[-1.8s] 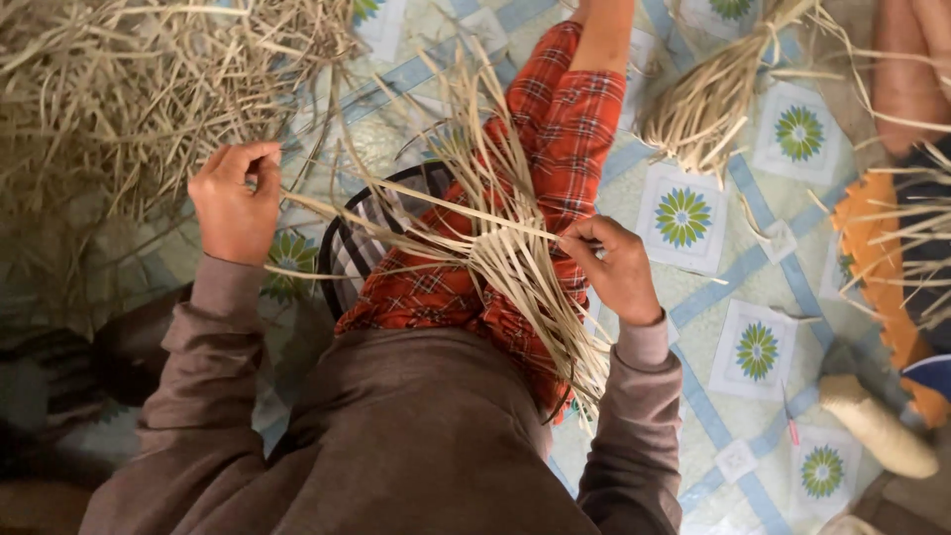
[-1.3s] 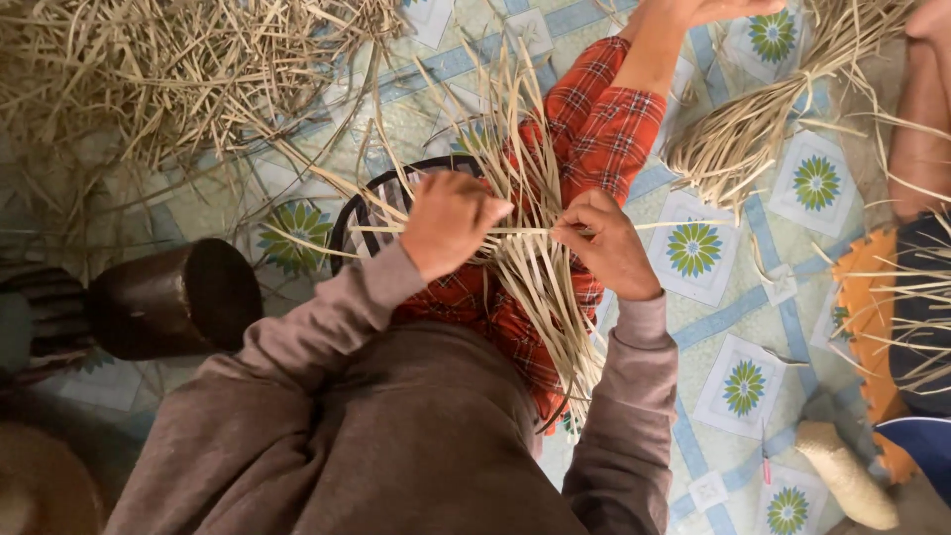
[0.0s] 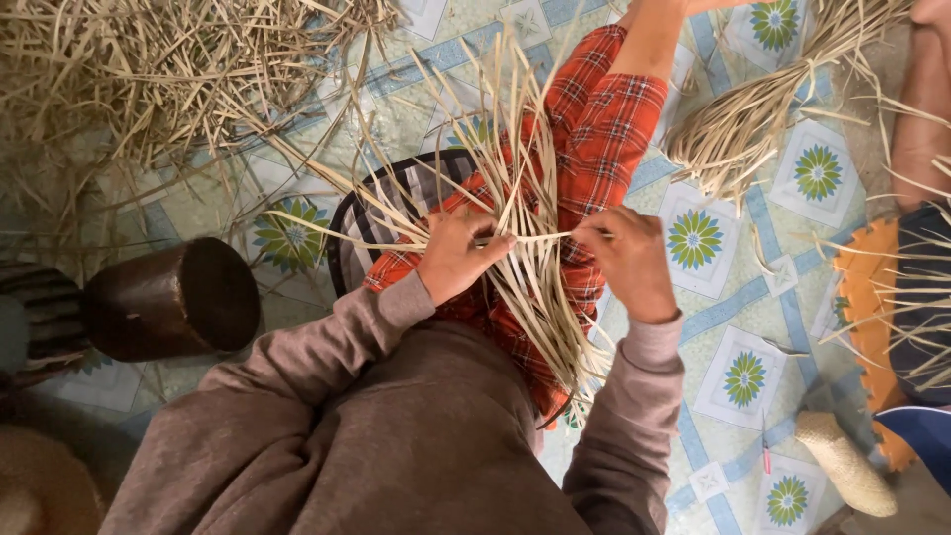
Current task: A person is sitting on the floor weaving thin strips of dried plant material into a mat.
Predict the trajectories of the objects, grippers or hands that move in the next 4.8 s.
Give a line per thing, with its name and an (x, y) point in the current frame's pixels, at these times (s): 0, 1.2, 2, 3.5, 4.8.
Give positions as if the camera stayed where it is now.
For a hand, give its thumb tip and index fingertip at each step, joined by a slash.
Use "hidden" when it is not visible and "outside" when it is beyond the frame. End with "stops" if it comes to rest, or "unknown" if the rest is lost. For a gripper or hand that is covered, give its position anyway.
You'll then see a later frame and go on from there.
left hand: (511, 231)/(495, 251) (516, 238)/(507, 241) (510, 230)/(494, 252) (512, 226)/(511, 222) (518, 229)/(516, 226)
right hand: (575, 229)/(578, 228) (518, 240)/(530, 230) (534, 246)/(521, 241) (521, 358)/(514, 357) (540, 244)/(541, 241)

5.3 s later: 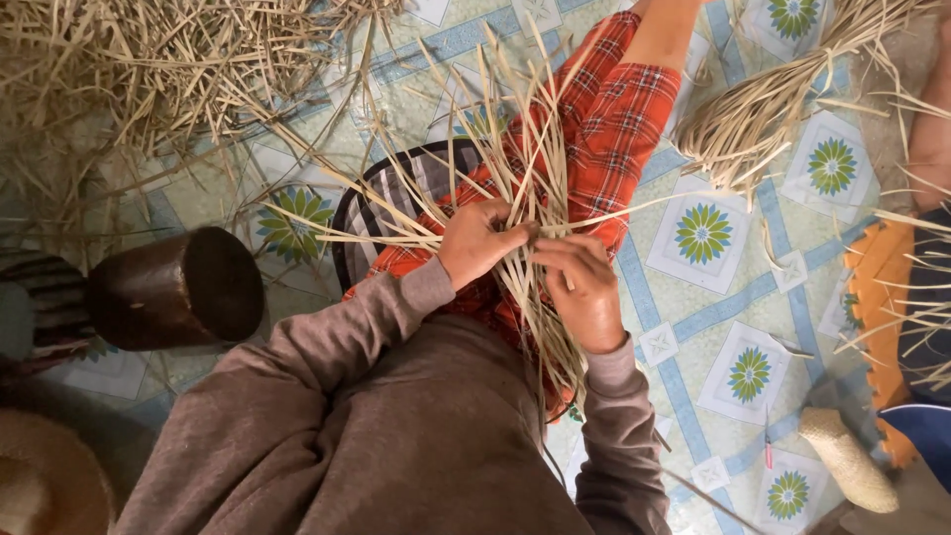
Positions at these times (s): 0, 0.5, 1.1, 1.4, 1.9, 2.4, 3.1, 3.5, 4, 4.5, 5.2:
left hand: (523, 221)/(517, 230) (536, 236)/(507, 246) (531, 236)/(513, 249) (529, 240)/(517, 241) (533, 229)/(522, 241) (503, 237)/(509, 230) (507, 237)/(511, 238) (511, 243)/(509, 242) (503, 246)/(502, 246) (503, 241)/(506, 237) (510, 234)/(509, 230)
right hand: (546, 259)/(536, 258) (549, 237)/(551, 236) (568, 187)/(562, 167) (608, 210)/(613, 185) (576, 390)/(578, 390) (557, 304)/(552, 294) (523, 244)/(528, 240) (520, 250)/(529, 256) (588, 189)/(561, 187) (512, 232)/(528, 224) (533, 262)/(521, 262)

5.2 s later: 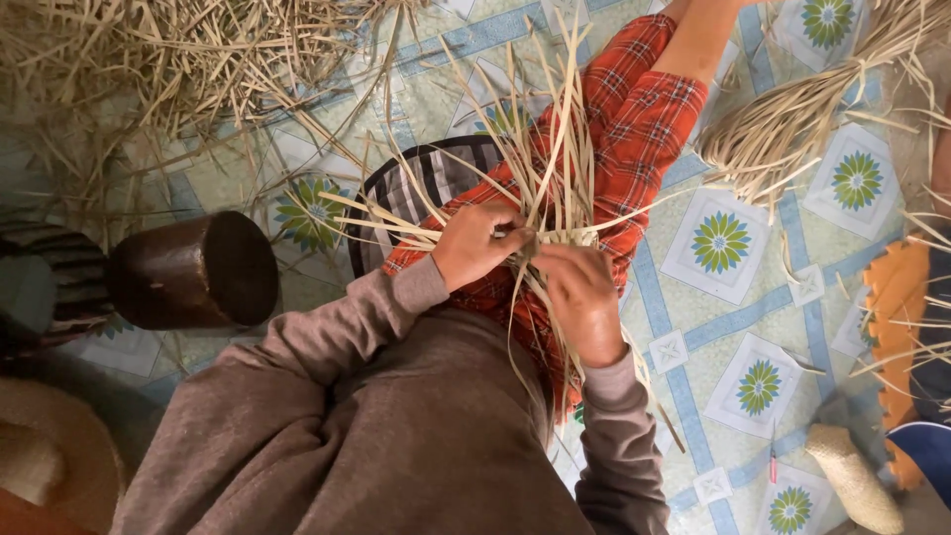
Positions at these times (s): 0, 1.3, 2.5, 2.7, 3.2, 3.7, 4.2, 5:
left hand: (527, 233)/(526, 229) (534, 236)/(526, 238) (537, 234)/(514, 237) (534, 234)/(516, 234) (541, 220)/(507, 237) (542, 229)/(508, 238) (546, 237)/(526, 245) (525, 231)/(520, 233)
right hand: (550, 263)/(538, 262) (539, 232)/(564, 230) (544, 214)/(543, 211) (624, 208)/(627, 183) (502, 308)/(504, 302) (514, 254)/(509, 256) (543, 253)/(541, 251) (556, 300)/(555, 296)

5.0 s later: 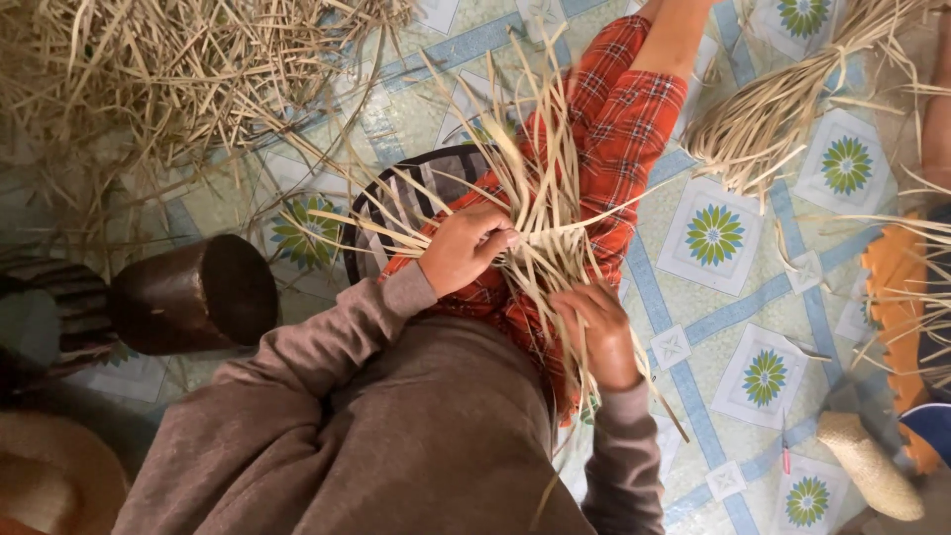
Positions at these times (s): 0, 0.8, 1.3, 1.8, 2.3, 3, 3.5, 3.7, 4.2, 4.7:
partly woven mat of dried plant strips: (539, 244) (554, 237) (555, 243) (562, 266) (559, 250) stops
left hand: (516, 234)/(511, 237) (555, 213)/(524, 222) (564, 229)/(509, 242) (573, 253)/(539, 253) (577, 236)/(531, 242) (562, 229)/(526, 247) (555, 234)/(545, 248) (556, 231)/(535, 250) (562, 225)/(541, 244) (570, 225)/(530, 244)
right hand: (553, 300)/(551, 296) (614, 302)/(640, 274) (494, 314)/(537, 270) (546, 314)/(547, 312) (581, 234)/(573, 226) (568, 226)/(578, 221) (573, 226)/(580, 223) (578, 239)/(580, 237) (568, 260)/(565, 259) (586, 257)/(583, 249)

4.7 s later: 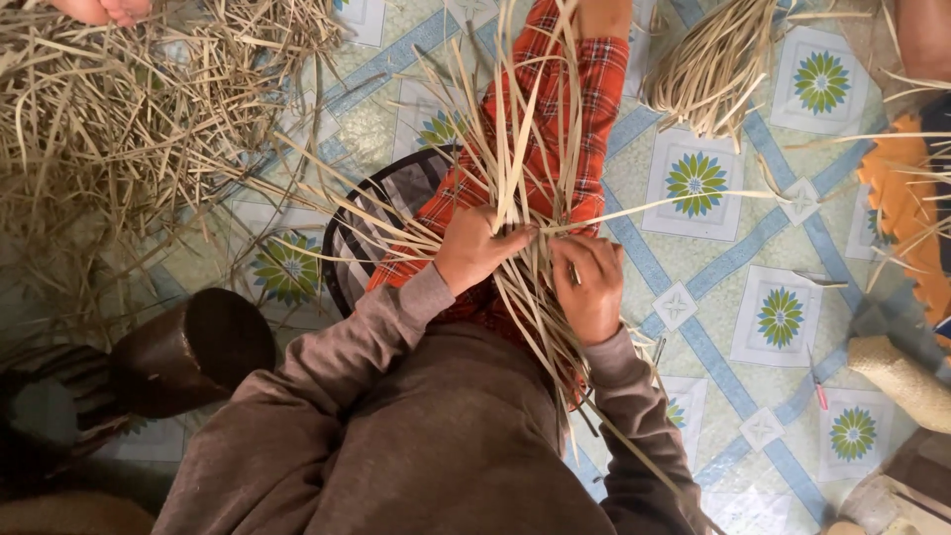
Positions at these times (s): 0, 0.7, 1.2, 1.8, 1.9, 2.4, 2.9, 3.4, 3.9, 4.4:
left hand: (532, 219)/(497, 246) (532, 235)/(520, 234) (537, 239)/(506, 251) (534, 237)/(489, 261) (532, 236)/(490, 259) (527, 233)/(507, 252) (539, 224)/(511, 246) (526, 225)/(504, 244) (535, 223)/(498, 252) (533, 228)/(501, 257)
right hand: (559, 245)/(552, 239) (551, 245)/(547, 236) (546, 234)/(535, 224) (546, 227)/(547, 225) (549, 220)/(546, 228) (543, 217)/(539, 216) (539, 236)/(543, 235) (537, 257)/(525, 250) (538, 251)/(533, 250) (610, 160)/(583, 150)

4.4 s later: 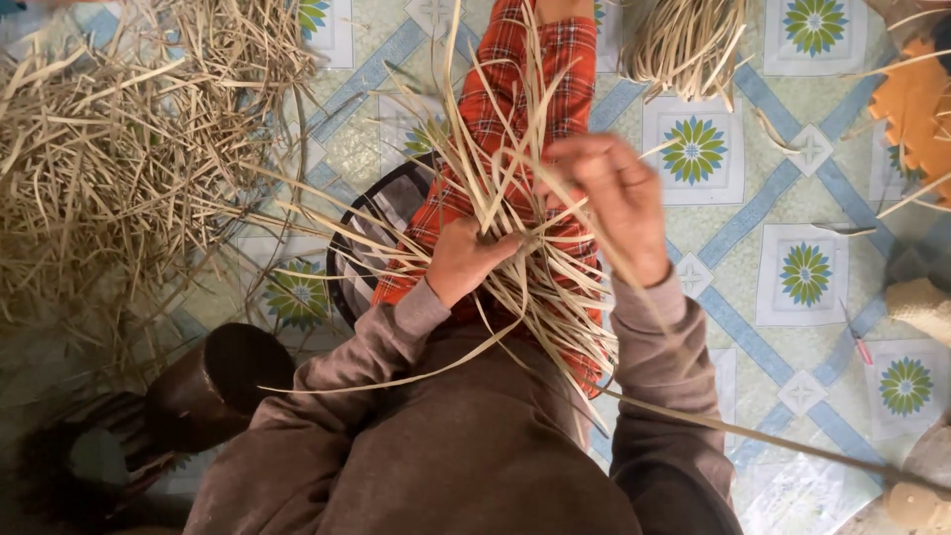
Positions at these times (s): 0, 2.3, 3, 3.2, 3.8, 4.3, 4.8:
partly woven mat of dried plant strips: (522, 247) (514, 236) (529, 238) (524, 235) (526, 230) (518, 227) (534, 236)
left hand: (520, 226)/(492, 258) (512, 204)/(492, 230) (533, 213)/(498, 243) (528, 211)/(507, 229) (519, 216)/(506, 195) (522, 221)/(507, 218) (543, 243)/(538, 229)
right hand: (585, 151)/(558, 144) (543, 333)/(526, 330) (547, 229)/(559, 226) (539, 250)/(538, 247) (521, 299)/(561, 222) (617, 392)/(637, 317) (564, 232)/(562, 217)

